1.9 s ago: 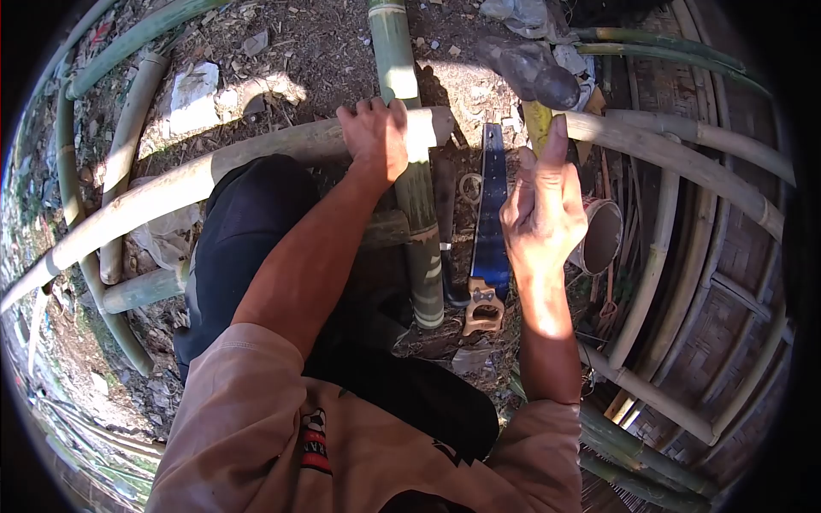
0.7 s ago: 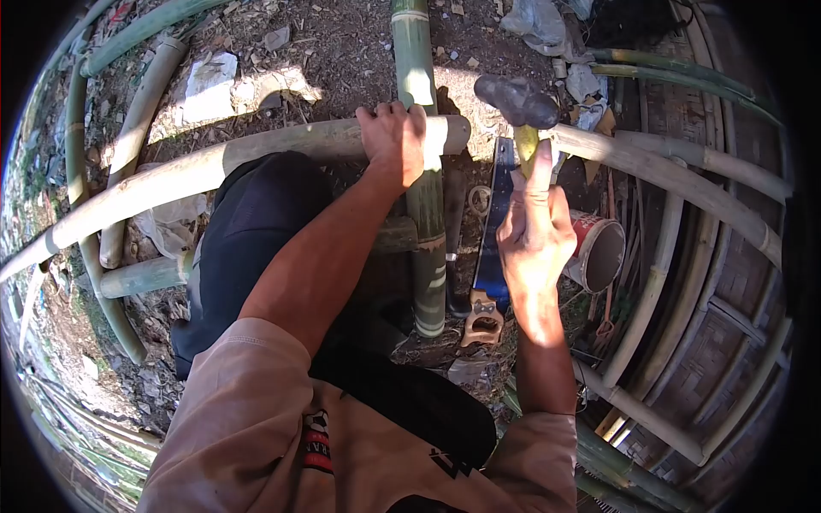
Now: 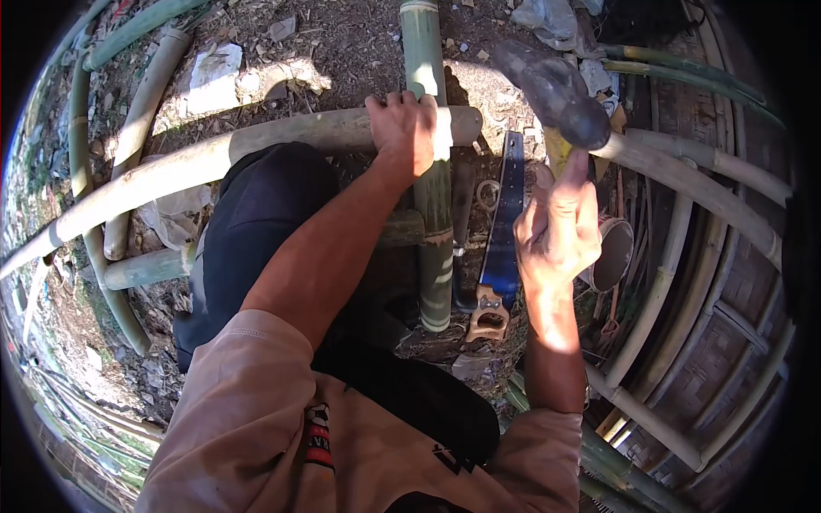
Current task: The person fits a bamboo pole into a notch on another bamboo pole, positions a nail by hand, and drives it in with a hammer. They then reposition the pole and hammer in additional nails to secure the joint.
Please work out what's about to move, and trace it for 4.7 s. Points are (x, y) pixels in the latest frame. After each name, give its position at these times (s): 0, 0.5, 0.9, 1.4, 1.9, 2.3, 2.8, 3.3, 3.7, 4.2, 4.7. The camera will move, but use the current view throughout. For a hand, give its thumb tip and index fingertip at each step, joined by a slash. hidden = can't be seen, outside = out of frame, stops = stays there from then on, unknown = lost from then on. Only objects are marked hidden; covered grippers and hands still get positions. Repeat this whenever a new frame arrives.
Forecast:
yellow-handled hammer: (561, 139) (561, 149) (574, 157) (498, 132) (543, 202) (488, 168) stops
long tan bamboo pole: (212, 158) (215, 156) (214, 157) (210, 160) (226, 150) (264, 130) (290, 113) (284, 115) (279, 131) (326, 159) (326, 159)
small metal nail: hidden hidden hidden hidden hidden hidden hidden (515, 48) (473, 229) (451, 240) (444, 223)
left hand: (422, 136)/(417, 110) (420, 133)/(418, 111) (418, 137)/(417, 107) (426, 131)/(418, 106) (419, 135)/(419, 105) (429, 144)/(425, 103) (435, 139)/(429, 103) (436, 139)/(431, 103) (419, 137)/(426, 98) (454, 229)/(458, 212) (444, 231)/(440, 215)
right hand: (545, 173)/(577, 132) (541, 171)/(566, 151) (546, 191)/(585, 157) (519, 185)/(507, 148) (532, 222)/(559, 201) (497, 173)/(490, 177) (519, 38)/(512, 25) (518, 47)/(522, 49) (476, 230)/(480, 227) (452, 249)/(457, 245) (457, 254)/(466, 246)

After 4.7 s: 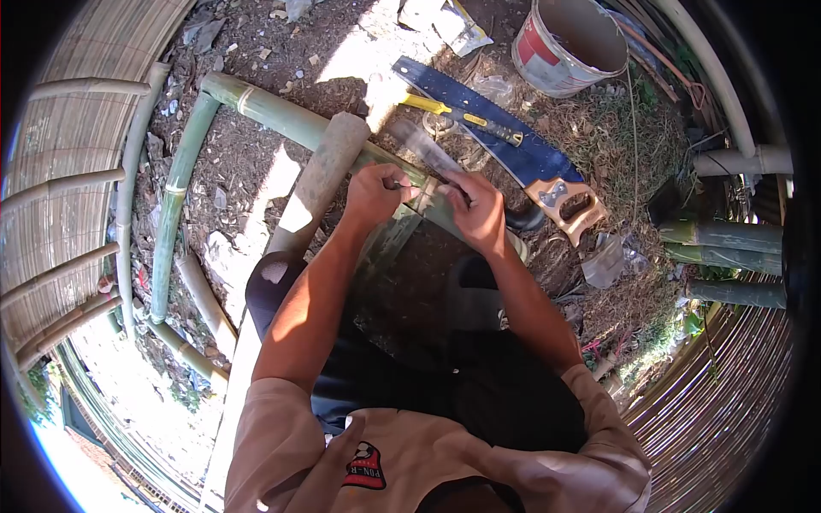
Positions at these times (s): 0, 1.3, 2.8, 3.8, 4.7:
yellow-handled hammer: (428, 105) (428, 105) (457, 138) (433, 124) (457, 120)
right hand: (442, 198)/(439, 185) (442, 137)/(455, 113) (441, 200)/(462, 207) (419, 185)/(443, 184) (422, 185)/(436, 176)

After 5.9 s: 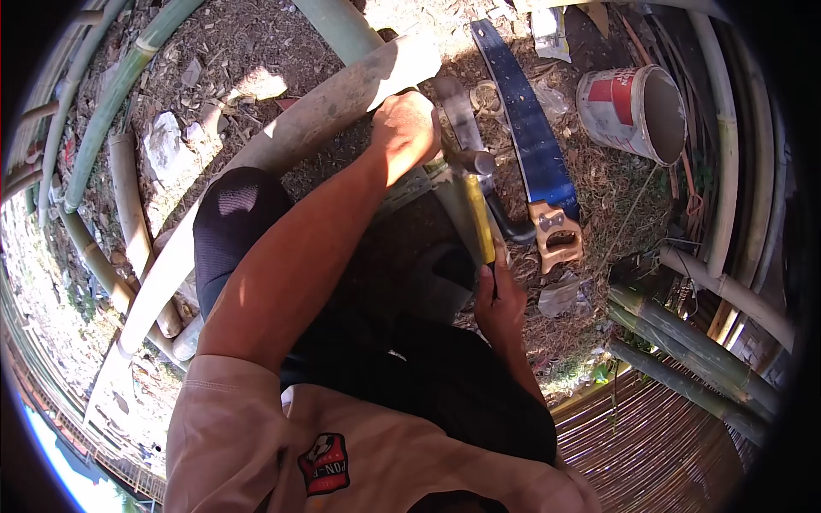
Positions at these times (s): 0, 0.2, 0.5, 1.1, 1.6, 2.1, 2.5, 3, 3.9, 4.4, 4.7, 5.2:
yellow-handled hammer: (480, 215) (492, 221) (489, 223) (486, 214) (486, 216) (488, 207) (500, 217) (480, 219) (503, 207) (514, 203) stops
left hand: (432, 147)/(428, 133) (432, 151)/(429, 139) (426, 146)/(427, 137) (431, 148)/(427, 134) (427, 133)/(422, 126) (432, 133)/(423, 122) (427, 134)/(421, 128) (423, 144)/(423, 134) (435, 150)/(448, 136) (539, 46)/(532, 42) (532, 38)/(533, 31) (552, 47)/(542, 35)
right hand: (485, 269)/(497, 241) (488, 274)/(501, 245) (482, 277)/(496, 248) (484, 270)/(497, 241) (484, 267)/(499, 238) (490, 261)/(503, 232) (492, 273)/(505, 245) (479, 274)/(492, 246) (503, 257)/(508, 260) (502, 250)/(508, 261) (506, 249)/(508, 257) (507, 250)/(509, 248)

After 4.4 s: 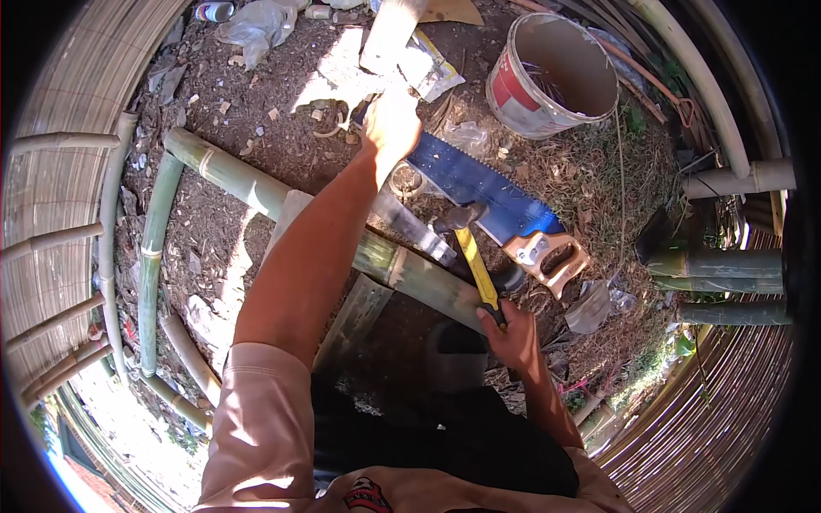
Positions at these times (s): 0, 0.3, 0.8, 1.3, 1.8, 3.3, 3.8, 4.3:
yellow-handled hammer: (476, 262) (483, 257) (483, 258) (486, 258) (485, 263) (484, 260) (476, 262) (369, 252)
left hand: (410, 102)/(405, 100) (411, 91)/(410, 81) (443, 77)/(428, 72) (420, 69)/(414, 67) (286, 235)/(292, 218) (277, 212)/(275, 207) (287, 210)/(278, 205) (292, 213)/(254, 209)
right hand: (480, 312)/(495, 317) (484, 310)/(494, 313) (484, 311)/(492, 304) (482, 312)/(491, 316) (485, 309)/(493, 315) (485, 307)/(489, 310) (481, 311)/(487, 312) (410, 298)/(416, 262)

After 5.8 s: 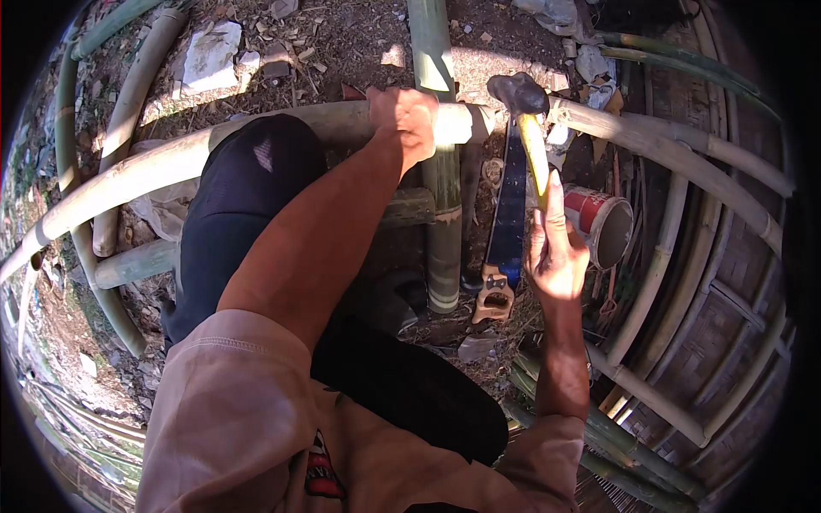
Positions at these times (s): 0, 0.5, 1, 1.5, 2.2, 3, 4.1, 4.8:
yellow-handled hammer: (535, 151) (553, 172) (538, 208) (490, 258) (516, 277) stops
long tan bamboo pole: (205, 151) (206, 149) (203, 150) (214, 151) (318, 83) (646, 329) (620, 307) (600, 285)
left hand: (426, 121)/(413, 121) (423, 129)/(412, 124) (419, 136)/(416, 111) (132, 97)/(110, 114) unknown
right hand: (542, 213)/(555, 171) (540, 226)/(562, 193) (517, 246)/(545, 224) (478, 271)/(504, 262) (420, 147)/(455, 119) (484, 252)/(533, 202) (527, 249)/(537, 204) (443, 231)/(496, 203)

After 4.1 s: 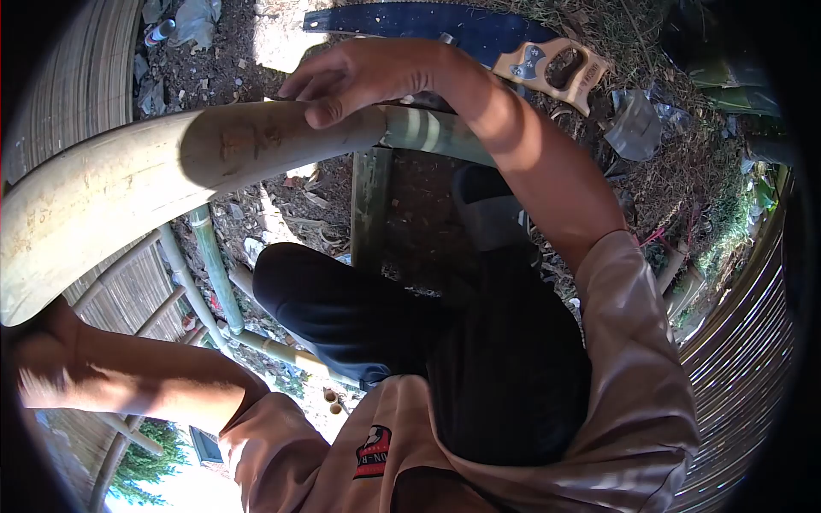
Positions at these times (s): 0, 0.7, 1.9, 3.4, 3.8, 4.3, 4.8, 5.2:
yellow-handled hammer: (448, 72) (448, 72) (448, 72) (448, 72) (438, 99) (420, 97) (417, 90) (382, 105)
long tan bamboo pole: (167, 167) (180, 209) (254, 214) (57, 260) (41, 281) (78, 314) (83, 304) (96, 282)
right hand: (309, 130)/(287, 92) (377, 154)/(334, 101) (399, 150)/(368, 86) (394, 131)/(385, 96) (466, 99)/(478, 80) (444, 89)/(435, 85) (448, 106)/(442, 72) (420, 115)/(414, 78)

